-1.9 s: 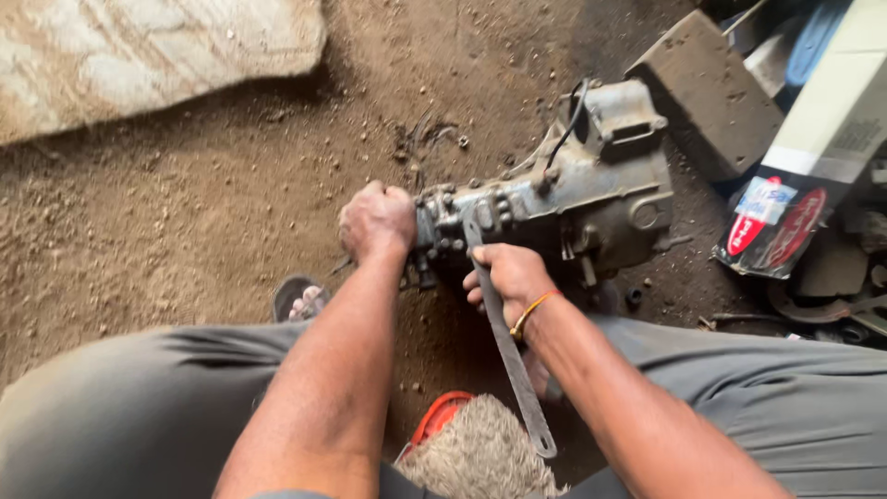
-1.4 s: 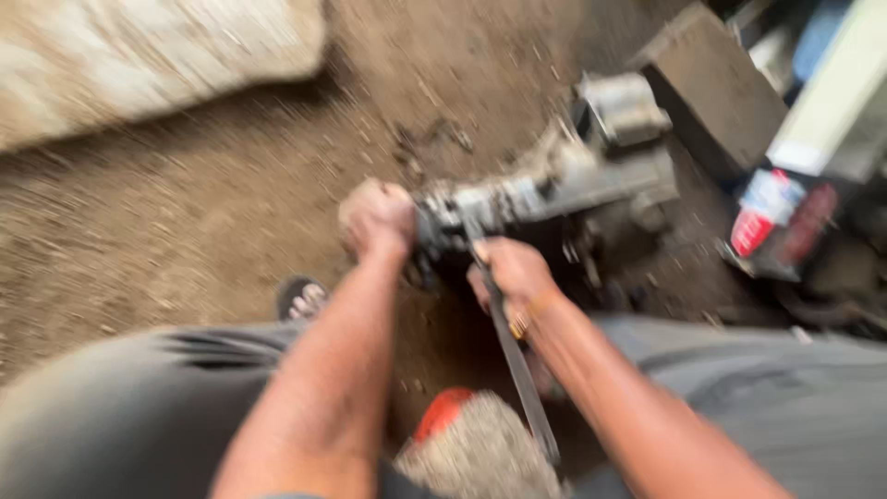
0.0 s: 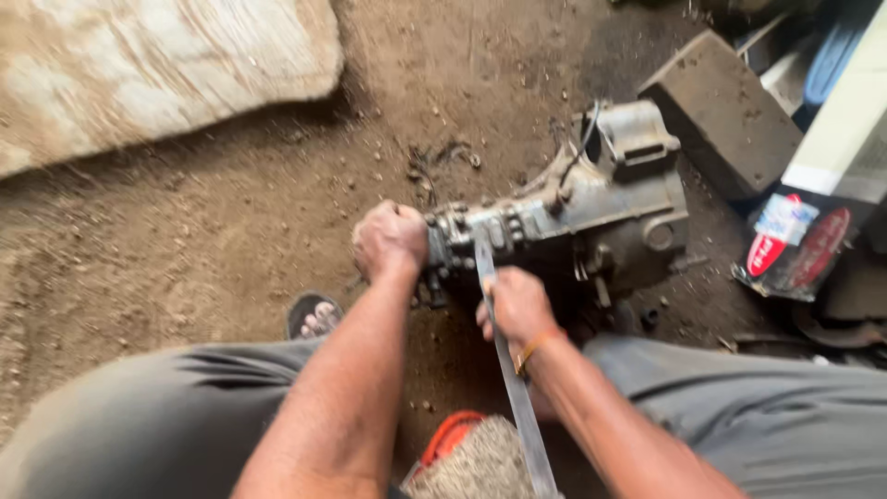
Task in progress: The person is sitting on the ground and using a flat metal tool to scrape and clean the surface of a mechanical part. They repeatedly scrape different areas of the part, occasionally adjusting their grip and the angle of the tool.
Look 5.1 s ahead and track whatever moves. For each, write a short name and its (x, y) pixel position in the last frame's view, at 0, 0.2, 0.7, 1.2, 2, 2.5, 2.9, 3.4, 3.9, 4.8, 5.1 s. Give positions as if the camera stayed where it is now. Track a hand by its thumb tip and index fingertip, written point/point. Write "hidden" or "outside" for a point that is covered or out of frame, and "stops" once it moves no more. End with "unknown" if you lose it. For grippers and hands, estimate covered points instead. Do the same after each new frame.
flat metal scraper blade: (513, 374) (508, 373) (517, 349) (518, 368) (491, 378) (495, 359) (494, 363) (497, 357) (498, 338) (500, 366) (498, 358)
right hand: (490, 278)/(481, 285) (479, 273)/(475, 283) (481, 261)/(478, 271) (489, 276)/(481, 284) (479, 273)/(464, 297) (474, 276)/(466, 298) (471, 275)/(475, 304) (474, 267)/(481, 296) (475, 248)/(482, 274) (474, 277)/(482, 310) (478, 269)/(485, 302)

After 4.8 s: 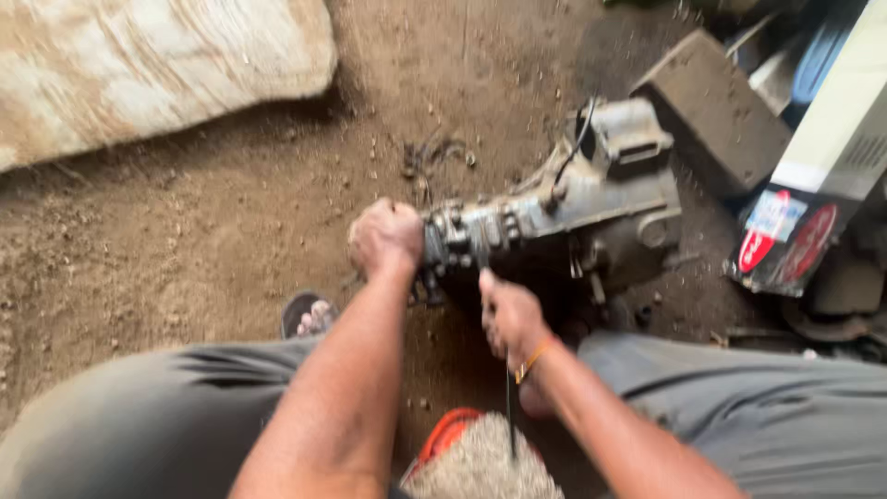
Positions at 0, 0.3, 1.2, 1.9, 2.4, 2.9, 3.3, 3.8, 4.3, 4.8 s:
flat metal scraper blade: (507, 360) (505, 353) (502, 329) (464, 343) (481, 333) (483, 344) (493, 349) (526, 345) (870, 249) (713, 226)
dark cloth rag: hidden hidden hidden hidden hidden hidden hidden hidden (403, 166) (450, 351)
left hand: (397, 205)/(391, 210) (394, 208)/(399, 225) (401, 198)/(403, 211) (394, 201)/(400, 217) (402, 197)/(396, 205) (403, 211)/(396, 217) (400, 202)/(395, 209) (398, 186)/(389, 195) (415, 170)/(408, 167) (452, 317)/(455, 304)
right hand: (483, 273)/(491, 305) (487, 265)/(493, 297) (491, 246)/(494, 276) (473, 245)/(469, 275) (478, 238)/(473, 266) (479, 248)/(475, 279) (481, 257)/(484, 289) (500, 233)/(505, 266) (854, 124)/(827, 211) (690, 174)/(672, 176)

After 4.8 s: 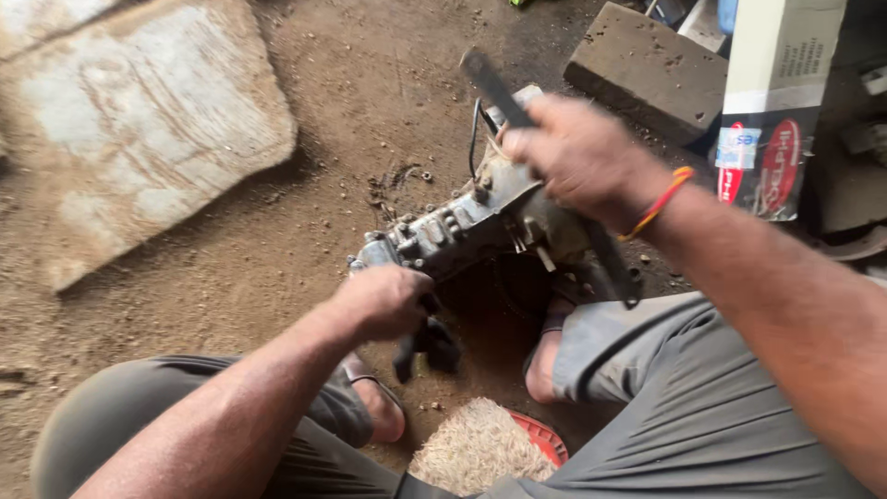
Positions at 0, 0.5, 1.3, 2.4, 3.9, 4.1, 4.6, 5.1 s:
flat metal scraper blade: (557, 180) (584, 272) (500, 343) (493, 256) (615, 159) (614, 156) (636, 147) (646, 186)
dark cloth rag: (427, 340) (427, 292) (439, 293) (426, 251) (427, 256) (423, 255) (306, 1) (387, 247)
left hand: (419, 311)/(426, 302) (427, 232)/(417, 240) (433, 265)/(433, 262) (430, 259)/(409, 247) (398, 184)/(391, 181) (400, 190)/(391, 184) outside/(306, 7) (434, 257)/(419, 248)
right hand: (512, 149)/(514, 153) (502, 243)/(492, 200) (463, 283)/(463, 261) (438, 190)/(435, 165) (585, 92)/(582, 129) (580, 83)/(579, 123) (597, 57)/(588, 98) (594, 76)/(591, 108)

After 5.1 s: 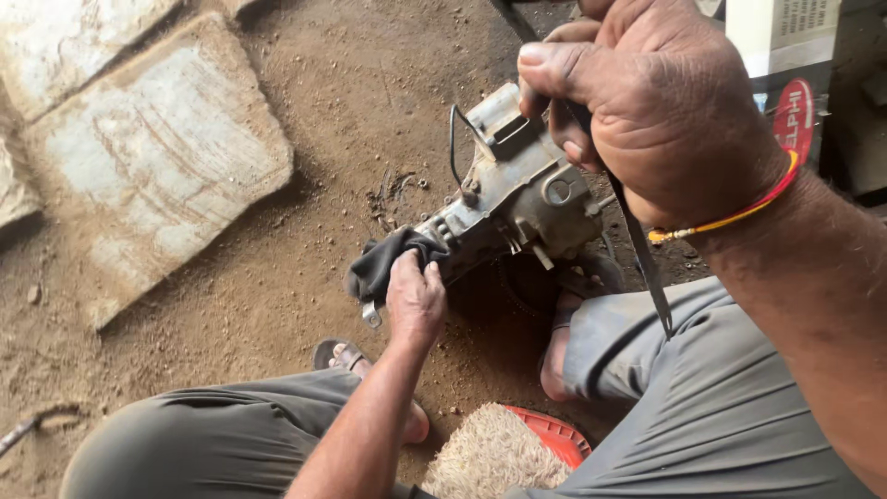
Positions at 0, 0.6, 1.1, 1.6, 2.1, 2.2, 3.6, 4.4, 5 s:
flat metal scraper blade: (610, 173) (594, 144) (601, 159) (592, 154) (586, 152) (582, 153) (577, 203) (499, 242) (490, 260)
dark cloth rag: (385, 261) (363, 255) (371, 252) (365, 220) (374, 226) (374, 225) (391, 261) (389, 307) (363, 283)
left hand: (435, 264)/(420, 256) (433, 250)/(407, 231) (422, 248)/(418, 238) (410, 255)/(410, 228) (408, 247)/(408, 234) (410, 242)/(409, 232) (421, 293)/(434, 273) (381, 286)/(379, 268) (410, 281)/(414, 260)
right hand: (529, 58)/(532, 94) (532, 35)/(530, 74) (539, 57)/(536, 96) (538, 57)/(541, 96) (530, 64)/(527, 92) (523, 67)/(521, 94) (492, 144)/(464, 101) (515, 251)/(505, 223) (505, 269)/(482, 242)

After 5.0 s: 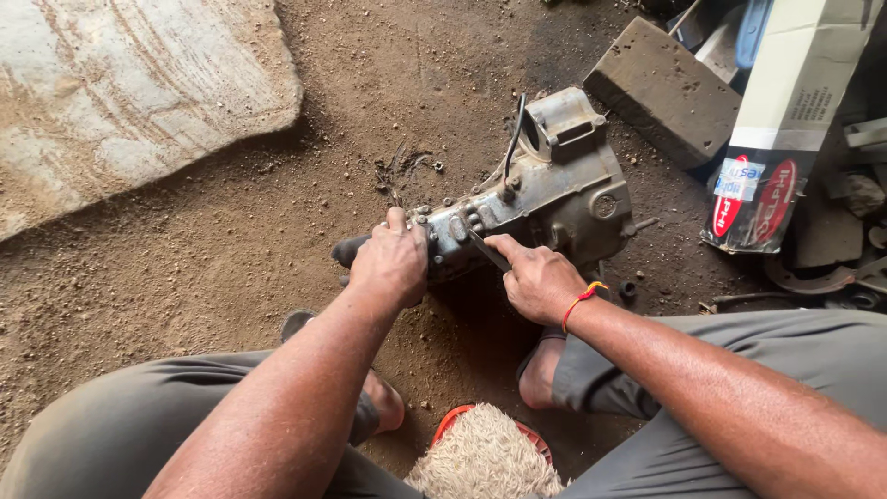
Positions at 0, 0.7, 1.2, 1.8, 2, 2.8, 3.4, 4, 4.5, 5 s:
flat metal scraper blade: (496, 258) (496, 254) (494, 245) (495, 248) (494, 244) hidden hidden (484, 258) (482, 260) (499, 293)
left hand: (406, 260)/(410, 239) (414, 246)/(413, 243) (406, 260)/(407, 242) (412, 247)/(412, 243) (413, 249)/(412, 249) (413, 251)/(413, 245) (415, 256)/(417, 246) (410, 254)/(413, 251) (410, 256)/(411, 249) (418, 247)/(419, 247)
right hand: (511, 270)/(491, 238) (508, 263)/(487, 233) (504, 254)/(484, 223) (506, 263)/(484, 230) (506, 255)/(484, 225) (500, 272)/(485, 237) (499, 275)/(488, 237) (500, 273)/(482, 234) (492, 284)/(482, 246) (502, 263)/(494, 235)

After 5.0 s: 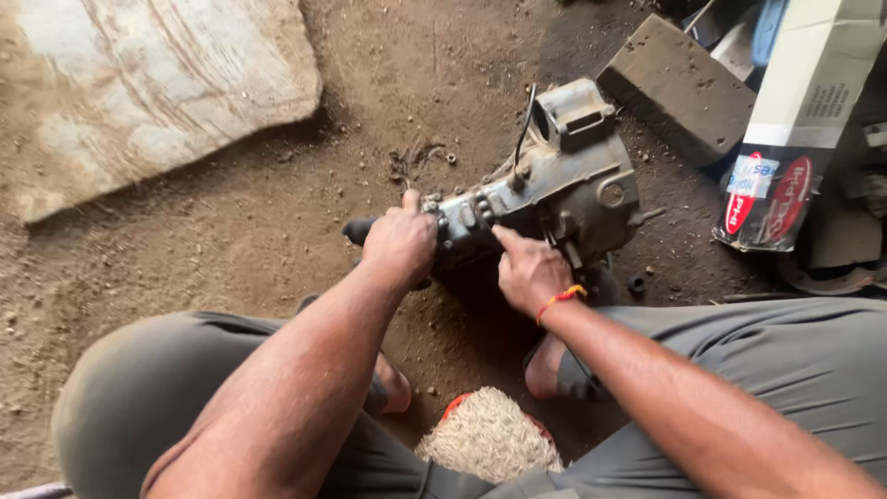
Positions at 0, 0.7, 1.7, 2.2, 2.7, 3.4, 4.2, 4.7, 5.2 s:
flat metal scraper blade: (501, 285) (524, 330) (489, 249) (511, 333) (518, 334) (503, 323) (497, 327) (501, 324) (500, 303)
right hand: (504, 256)/(496, 228) (495, 262)/(493, 253) (483, 258)/(495, 268) (482, 255)/(494, 282) (486, 245)/(486, 273) (476, 228)/(474, 259) (472, 231)/(472, 262) (475, 229)/(474, 259) (473, 215)/(476, 243)

